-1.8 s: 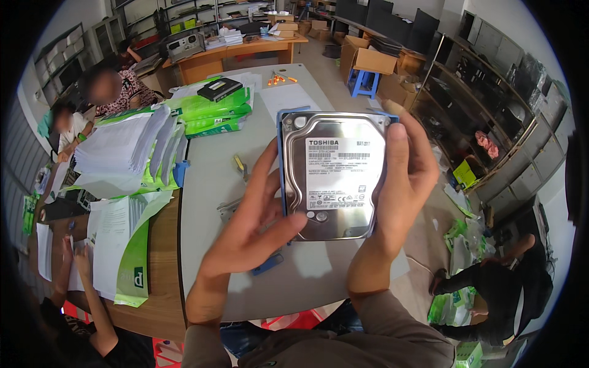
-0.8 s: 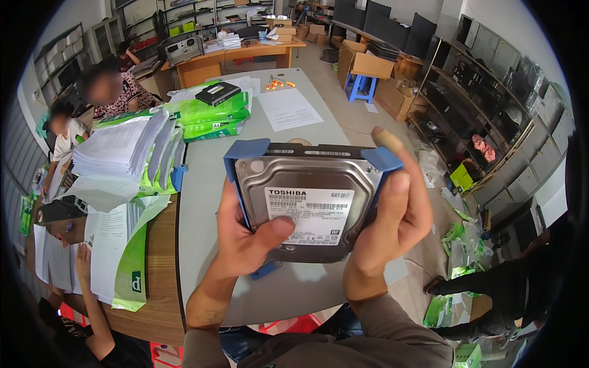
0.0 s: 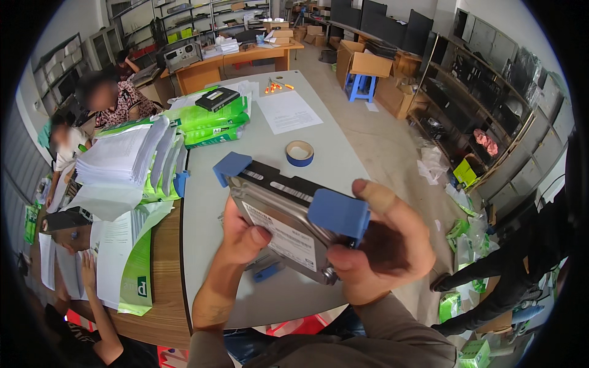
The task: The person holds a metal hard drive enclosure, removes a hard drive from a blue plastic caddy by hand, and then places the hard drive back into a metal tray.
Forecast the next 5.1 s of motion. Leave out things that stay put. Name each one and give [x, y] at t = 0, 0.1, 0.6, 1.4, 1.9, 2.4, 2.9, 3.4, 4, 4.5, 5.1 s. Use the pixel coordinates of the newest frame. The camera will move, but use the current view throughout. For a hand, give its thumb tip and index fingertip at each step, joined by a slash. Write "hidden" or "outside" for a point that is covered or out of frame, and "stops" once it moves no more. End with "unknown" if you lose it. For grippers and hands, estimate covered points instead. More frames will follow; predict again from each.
Toshiba hard drive: [287, 225] [286, 225] [275, 220] [307, 222] [275, 178] [268, 155] [302, 142] [309, 150] [280, 186] [267, 202] [239, 150]
blue plastic drive caddy: [293, 213] [290, 213] [280, 210] [305, 210] [254, 180] [194, 188] [202, 173] [214, 184] [235, 214] [219, 232] [219, 232]
left hand: [260, 237]/[263, 177] [256, 235]/[263, 176] [245, 232]/[254, 172] [283, 256]/[249, 176] [262, 177]/[251, 153] [243, 156]/[243, 139] [188, 150]/[221, 146] [201, 159]/[217, 166] [232, 180]/[242, 186] [206, 149]/[260, 157] [220, 159]/[197, 118]
right hand: [312, 245]/[370, 181] [306, 243]/[359, 191] [314, 246]/[348, 195] [415, 201]/[383, 156] [357, 148]/[362, 117] [290, 145]/[302, 112] [316, 140]/[335, 96] [322, 162]/[373, 88] [299, 198]/[343, 107] [285, 205]/[279, 180] [300, 132]/[315, 93]

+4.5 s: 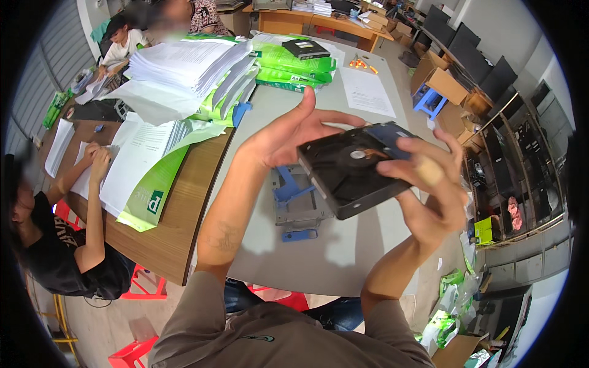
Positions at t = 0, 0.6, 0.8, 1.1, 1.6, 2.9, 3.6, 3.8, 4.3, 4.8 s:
Toshiba hard drive: [361, 168] [363, 105] [375, 110] [395, 124] [398, 129] [410, 146] [414, 148] [413, 148] stops
left hand: [312, 88]/[356, 122] [341, 103]/[328, 52] [349, 111]/[333, 52] [365, 131]/[346, 68] [342, 140]/[345, 69] [362, 163]/[370, 82] [386, 214]/[361, 76] [382, 207]/[356, 78] [384, 198]/[357, 76] unknown
right hand: [390, 180]/[399, 154] [425, 121]/[440, 94] [440, 130]/[450, 94] [465, 156]/[483, 107] unknown

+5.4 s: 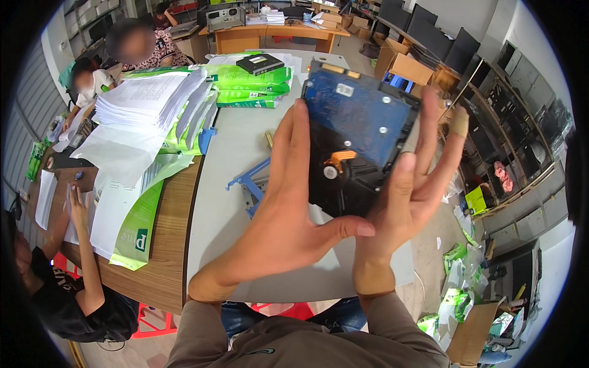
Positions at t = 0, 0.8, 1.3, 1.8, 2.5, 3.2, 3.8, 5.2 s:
Toshiba hard drive: [352, 140] [274, 131] [276, 130] [309, 130] [336, 133] [368, 134] [375, 132] [335, 134]
blue plastic drive caddy: [254, 184] [254, 184] [254, 184] [254, 184] [254, 184] [254, 184] [254, 184] [274, 144]
left hand: [362, 228]/[294, 100] [177, 155]/[323, 91] [172, 160]/[321, 94] [309, 189]/[289, 84] [342, 187]/[283, 94] [366, 238]/[363, 123] [365, 242]/[361, 118] [264, 110]/[268, 111]
right hand: [419, 156]/[456, 110] [432, 176]/[467, 119] [426, 169]/[463, 117] [408, 162]/[424, 91] [396, 136]/[395, 94] [378, 124]/[356, 107] [383, 118]/[355, 100] [387, 111]/[367, 97]

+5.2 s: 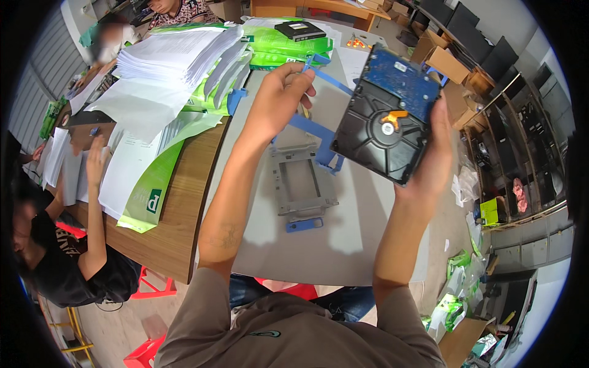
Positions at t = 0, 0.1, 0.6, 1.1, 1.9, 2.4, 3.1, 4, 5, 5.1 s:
Toshiba hard drive: [387, 113] [384, 116] [372, 118] [379, 119] [379, 124] [352, 122] [382, 116] [394, 128] [411, 143] [400, 135]
blue plastic drive caddy: [318, 112] [324, 110] [321, 112] [333, 118] [344, 119] [348, 128] [381, 121] [391, 132] [405, 147] [396, 139]
left hand: [312, 74]/[315, 76] [319, 73]/[320, 74] [330, 69]/[326, 63] [343, 70]/[338, 59] [376, 97]/[307, 58] [385, 107]/[314, 70] [364, 112]/[342, 42] [361, 108]/[338, 44] [370, 120]/[343, 49] [375, 125]/[329, 48]
right hand: [447, 103]/[426, 82] [439, 99]/[423, 80] [429, 96]/[417, 74] [435, 96]/[415, 71] [406, 101]/[412, 72] [398, 104]/[394, 68] [435, 107]/[415, 80] [466, 151]/[440, 79] [477, 177]/[452, 102] [476, 159]/[451, 87]

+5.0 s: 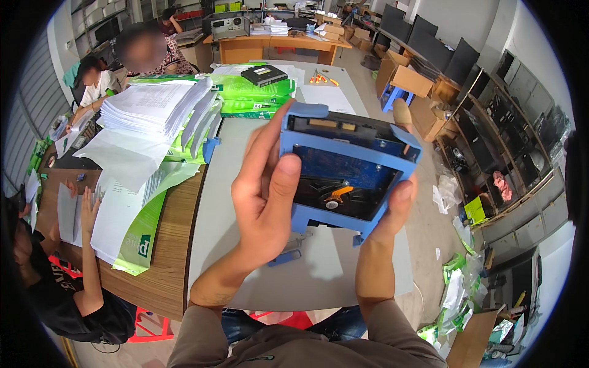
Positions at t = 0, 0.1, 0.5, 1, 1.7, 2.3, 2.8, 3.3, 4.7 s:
Toshiba hard drive: [346, 173] [335, 169] [338, 159] [349, 154] [341, 144] [323, 113] [316, 122] [345, 127] [335, 150]
blue plastic drive caddy: [344, 177] [334, 173] [337, 161] [347, 155] [340, 147] [322, 113] [315, 123] [343, 129] [326, 151]
left hand: [301, 164]/[281, 107] [308, 167]/[271, 107] [309, 150]/[289, 100] [317, 159]/[311, 123] [288, 138]/[312, 116] [282, 131]/[283, 99] [291, 145]/[269, 104] [309, 159]/[283, 102] [335, 160]/[318, 126]
right hand: [412, 188]/[392, 125] [403, 174]/[387, 113] [395, 137]/[381, 108] [410, 129]/[392, 106] [383, 173]/[396, 115] [362, 168]/[393, 122] [365, 163]/[378, 127] [383, 147]/[401, 119] [351, 140]/[348, 111]

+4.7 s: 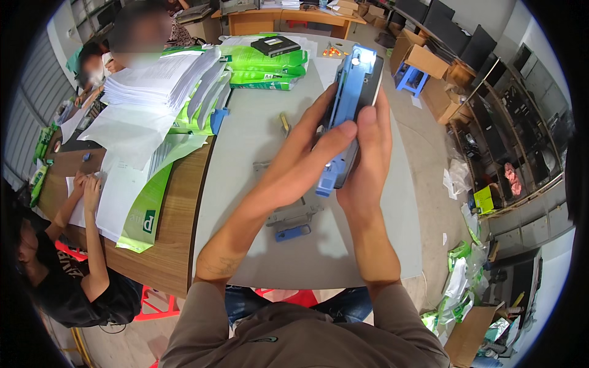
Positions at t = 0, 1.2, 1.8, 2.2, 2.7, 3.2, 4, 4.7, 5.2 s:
Toshiba hard drive: [354, 120] [373, 129] [370, 126] [359, 123] [361, 127] [392, 128] [402, 134] [392, 124] [380, 122]
blue plastic drive caddy: [344, 120] [324, 116] [328, 118] [335, 122] [339, 125] [379, 115] [389, 124] [390, 124] [376, 122]
left hand: [354, 128]/[336, 94] [327, 129]/[343, 92] [332, 123]/[347, 90] [338, 134]/[354, 121] [358, 190]/[361, 133] [355, 200]/[356, 123] [362, 181]/[353, 117] [362, 166]/[356, 89] [359, 178]/[379, 124]
right hand: [373, 109]/[368, 79] [365, 140]/[428, 97] [372, 133]/[416, 89] [352, 129]/[412, 86] [356, 141]/[405, 72] [353, 168]/[453, 98] [350, 184]/[468, 120] [447, 122]/[402, 91] [413, 107]/[377, 90]

